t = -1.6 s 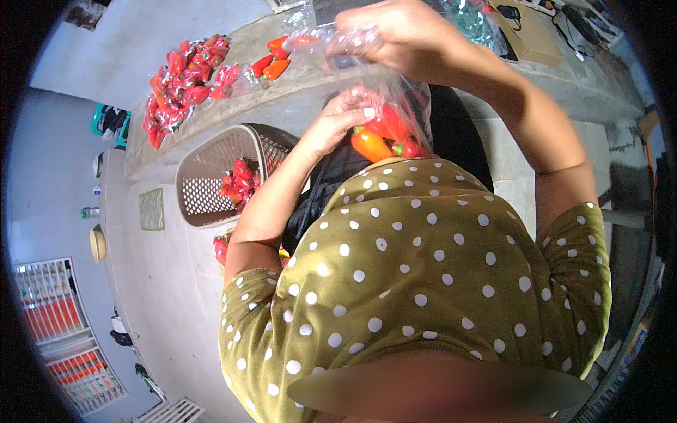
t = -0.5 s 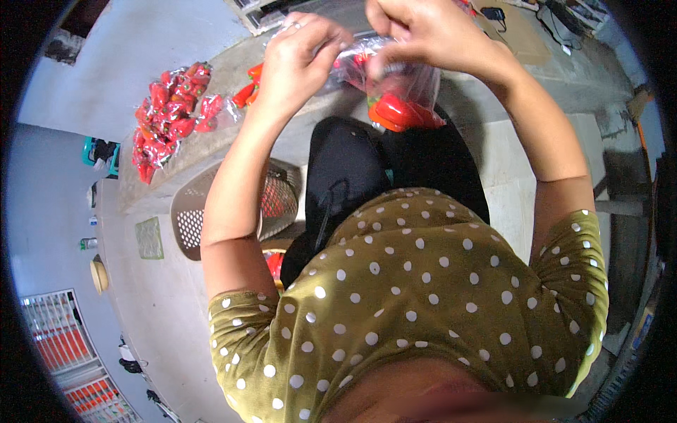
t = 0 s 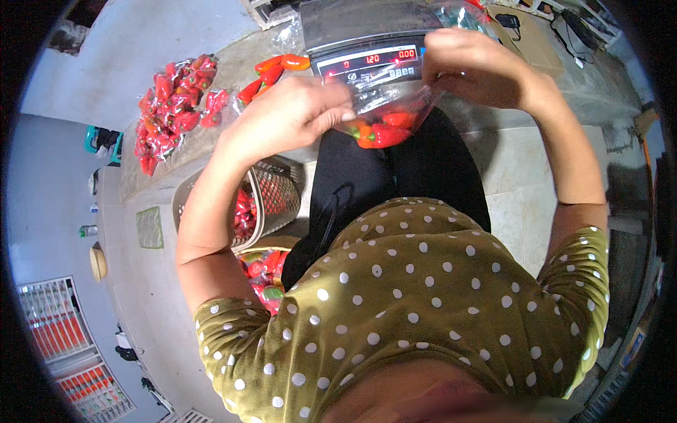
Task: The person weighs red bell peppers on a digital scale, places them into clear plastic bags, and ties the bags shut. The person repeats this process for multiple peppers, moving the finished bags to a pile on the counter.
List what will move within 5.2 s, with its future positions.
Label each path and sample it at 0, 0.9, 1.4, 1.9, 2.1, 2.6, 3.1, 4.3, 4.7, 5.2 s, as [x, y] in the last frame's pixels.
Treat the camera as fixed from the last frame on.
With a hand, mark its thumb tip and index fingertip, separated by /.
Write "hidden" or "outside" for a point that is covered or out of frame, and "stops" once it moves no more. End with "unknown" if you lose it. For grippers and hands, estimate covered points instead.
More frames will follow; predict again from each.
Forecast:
clear plastic bag of peppers: [385, 123] [421, 193] [358, 119] [371, 125] [354, 108] [372, 113] [355, 98] [340, 103] [368, 123] [345, 167]
left hand: [347, 111]/[338, 108] [417, 225]/[429, 209] [325, 71]/[336, 94] [346, 88]/[346, 89] [321, 80]/[323, 80] [335, 67]/[336, 81] [327, 64]/[329, 77] [316, 68]/[333, 79] [354, 73]/[362, 71] [369, 125]/[365, 152]
right hand: [437, 86]/[435, 76] [305, 96]/[305, 71] [391, 131]/[391, 65] [380, 109]/[359, 123] [381, 120]/[377, 102] [365, 111]/[349, 129] [377, 103]/[357, 92] [371, 138]/[344, 126] [364, 146]/[353, 174] [395, 19]/[393, 24]

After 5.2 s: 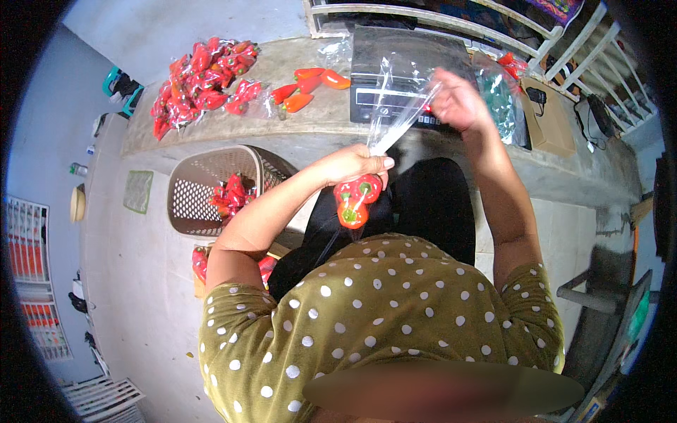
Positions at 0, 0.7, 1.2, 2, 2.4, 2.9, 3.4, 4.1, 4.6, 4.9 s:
clear plastic bag of peppers: [358, 195] [343, 209] [388, 117] [388, 127] [439, 86] [418, 90] [407, 102] [393, 44] [400, 79] [426, 111]
left hand: [391, 162]/[379, 186] [379, 174]/[389, 181] [400, 93]/[377, 68] [414, 108]/[439, 60] [425, 64]/[418, 62] [424, 70]/[416, 45] [416, 74]/[408, 75] [392, 49]/[396, 53] [381, 55]/[380, 57] [391, 90]/[391, 95]
right hand: [441, 73]/[438, 78] [396, 196]/[384, 191] [424, 11]/[435, 7] outside/[451, 11] outside outside/[444, 2] [468, 39]/[472, 60] [443, 87]/[438, 99] [430, 63]/[425, 80] [410, 105]/[406, 118]

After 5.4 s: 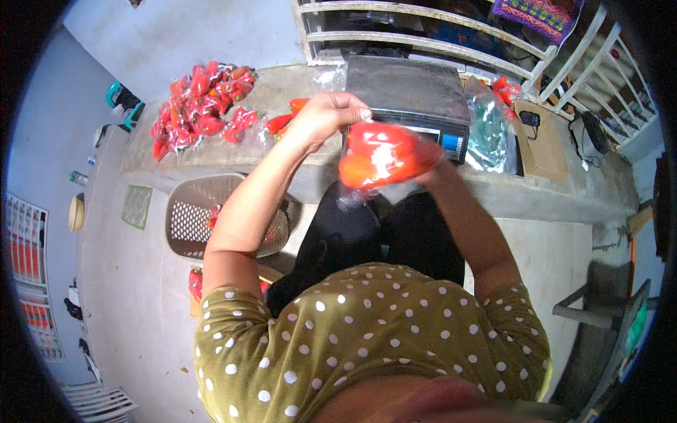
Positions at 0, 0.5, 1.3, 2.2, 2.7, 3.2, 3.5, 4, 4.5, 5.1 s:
clear plastic bag of peppers: [385, 155] [358, 158] [371, 205] [389, 216] [390, 216] [393, 219] [397, 220] [356, 214] [232, 213] [224, 205]
left hand: [366, 114]/[367, 114] [367, 120]/[373, 110] [375, 180]/[374, 180] [389, 190]/[390, 188] [391, 189]/[391, 192] [399, 191]/[403, 191] [404, 198]/[402, 199] [363, 194]/[368, 186] [216, 209]/[216, 212] [296, 138]/[289, 116]
right hand: [392, 123]/[386, 135] [394, 108]/[385, 115] [381, 184]/[383, 180] [395, 192]/[397, 188] [399, 191]/[402, 187] [408, 194]/[410, 192] [410, 195]/[417, 195] [364, 184]/[365, 179] [405, 199]/[413, 187] [334, 148]/[323, 133]

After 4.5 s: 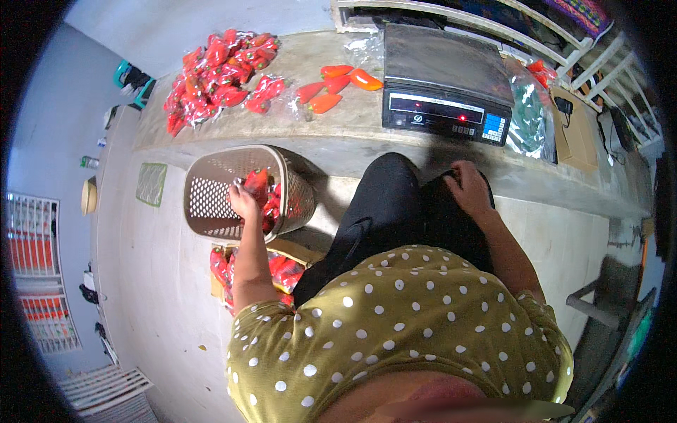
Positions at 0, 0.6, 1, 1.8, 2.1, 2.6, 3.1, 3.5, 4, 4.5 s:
small red pepper: [336, 82] [336, 82] [335, 82] [324, 107] [303, 132] [308, 131] [367, 88] [405, 68] [445, 49] [443, 49]
red-orange pepper: [324, 103] [330, 97] [328, 112] [326, 140] [308, 166] [312, 166] [369, 119] [441, 77] [445, 72] [446, 71]
long orange pepper: [366, 80] [366, 80] hidden hidden hidden hidden [491, 141] [460, 61] stops
left hand: [239, 184]/[239, 186] [328, 107]/[321, 84] [339, 111]/[341, 84] [331, 128]/[324, 109] [310, 153]/[303, 134] [312, 148]/[310, 133] [374, 104]/[369, 84] [450, 69]/[438, 42] [451, 61]/[434, 36] [442, 65]/[434, 36]
right hand: [448, 178]/[455, 166] [373, 119]/[362, 103] [350, 93]/[350, 79] [490, 169]/[498, 136] [489, 163]/[496, 129] [488, 166]/[496, 133] [481, 124]/[490, 108] [450, 51]/[464, 48] [478, 48]/[483, 53] [491, 56]/[488, 63]

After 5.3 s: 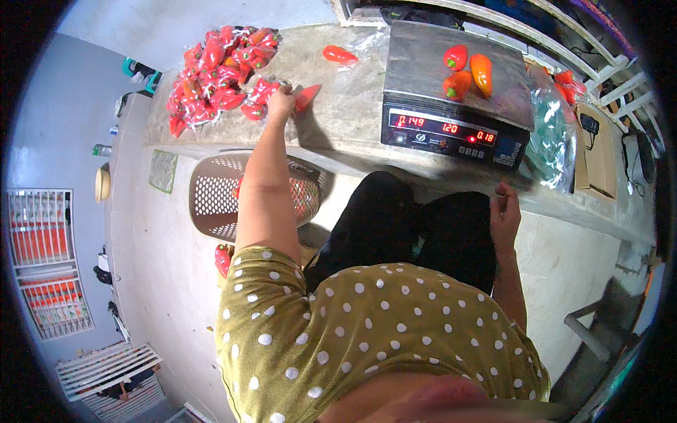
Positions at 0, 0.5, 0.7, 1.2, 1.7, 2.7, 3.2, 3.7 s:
pointed red pepper: [306, 98] [338, 61] [412, 43] [432, 66] stops
red pepper: [338, 54] [338, 54] [338, 54] [338, 54] [338, 54] [338, 54] [338, 54] [327, 36]
long orange pepper: [481, 74] [481, 74] [481, 74] [475, 75] [496, 73] [387, 190] [338, 79] [297, 62]
left hand: [293, 94]/[289, 88] [334, 74]/[331, 57] [411, 55]/[395, 37] [413, 57]/[408, 60] [402, 58]/[400, 61] [386, 210]/[390, 181] [339, 89]/[336, 73] [332, 41]/[319, 39]
right hand: [494, 199]/[502, 184] [478, 197]/[483, 183] [485, 168]/[492, 151] [465, 60]/[480, 55] [499, 51]/[503, 57] [384, 192]/[392, 190] [426, 186]/[429, 179] [415, 197]/[418, 192]

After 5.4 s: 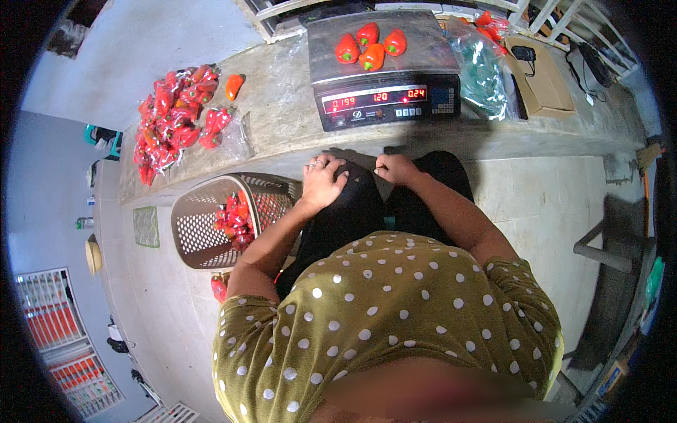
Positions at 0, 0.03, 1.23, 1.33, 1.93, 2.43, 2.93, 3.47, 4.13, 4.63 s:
red-orange pepper: [371, 57] [371, 57] [371, 57] [371, 57] [413, 92] [444, 155] [406, 120] [440, 133] [424, 141] [428, 139]
long orange pepper: [234, 86] [234, 86] [234, 86] [234, 86] [234, 86] [237, 84] [287, 63] [374, 59] [361, 57] [361, 57]
left hand: [343, 175]/[341, 163] [343, 175]/[341, 163] [276, 81]/[268, 65] [284, 96]/[277, 80] [257, 108]/[253, 97] [240, 90]/[229, 80] [278, 56]/[290, 42] [371, 70]/[381, 55] [327, 17]/[321, 14] [371, 25]/[366, 25]
right hand: [376, 172]/[379, 168] [376, 173]/[378, 168] [391, 98]/[396, 80] [378, 78]/[382, 53] [430, 100]/[420, 84] [452, 147]/[438, 148] [424, 123]/[405, 113] [453, 142]/[438, 121] [440, 149]/[421, 133] [442, 145]/[426, 132]

